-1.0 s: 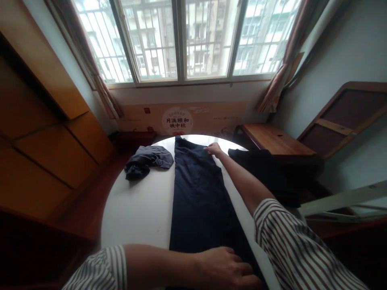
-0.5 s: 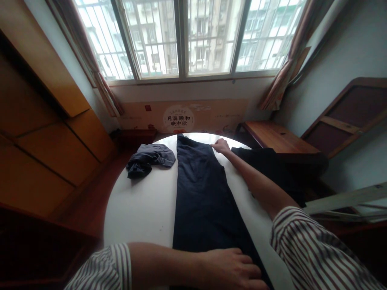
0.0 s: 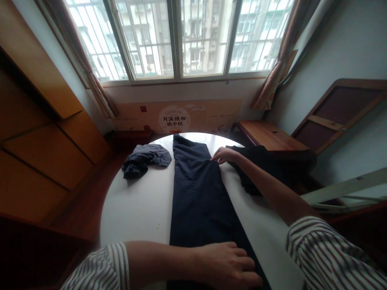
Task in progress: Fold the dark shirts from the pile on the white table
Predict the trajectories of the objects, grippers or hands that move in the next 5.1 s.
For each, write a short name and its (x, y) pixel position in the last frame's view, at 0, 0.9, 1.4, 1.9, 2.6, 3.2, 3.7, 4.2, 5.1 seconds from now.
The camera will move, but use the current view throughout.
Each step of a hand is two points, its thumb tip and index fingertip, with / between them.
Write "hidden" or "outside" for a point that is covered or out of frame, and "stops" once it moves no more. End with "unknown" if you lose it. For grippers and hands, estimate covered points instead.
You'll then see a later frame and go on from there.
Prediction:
navy blue trousers: (200, 200) (202, 196) (200, 192) (202, 195) (201, 203) (204, 208) (205, 210) (201, 204) (203, 206)
right hand: (206, 159)/(212, 158) (195, 140)/(195, 140) (180, 136)/(182, 135) (198, 149)/(202, 149) (211, 167)/(215, 163) (229, 239)/(217, 214) (236, 215)/(233, 214) (212, 169)/(213, 164) outside/(232, 251)

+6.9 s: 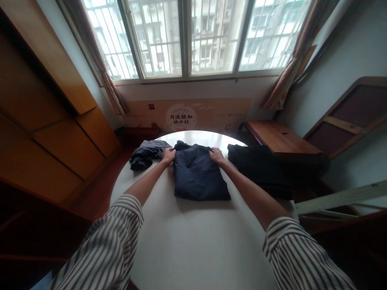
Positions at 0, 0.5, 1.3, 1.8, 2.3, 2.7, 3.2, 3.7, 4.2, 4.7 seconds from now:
navy blue trousers: (198, 172) (199, 174) (199, 174) (199, 175) (198, 174) (196, 174) (201, 208) (202, 185) (202, 184) (199, 207)
right hand: (208, 150)/(209, 150) (197, 156)/(200, 151) (182, 219)/(180, 192) (172, 222)/(172, 192) (215, 216)/(205, 203) (224, 197)/(212, 191) (246, 252)/(227, 243) (237, 184)/(232, 184) (220, 191)/(229, 196) (234, 235)/(219, 224)

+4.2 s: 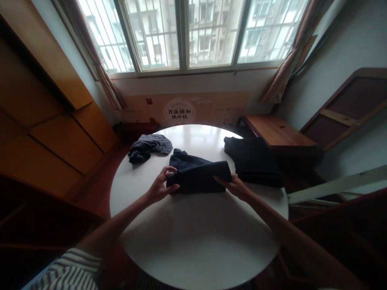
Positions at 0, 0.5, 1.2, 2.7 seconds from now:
navy blue trousers: (198, 174) (195, 194) (195, 171) (191, 169)
left hand: (176, 182)/(175, 172) (168, 214)/(180, 205) (176, 175)/(176, 173) (174, 158)/(173, 155)
right hand: (214, 180)/(223, 185) (227, 219)/(213, 210) (209, 174)/(209, 168) unknown

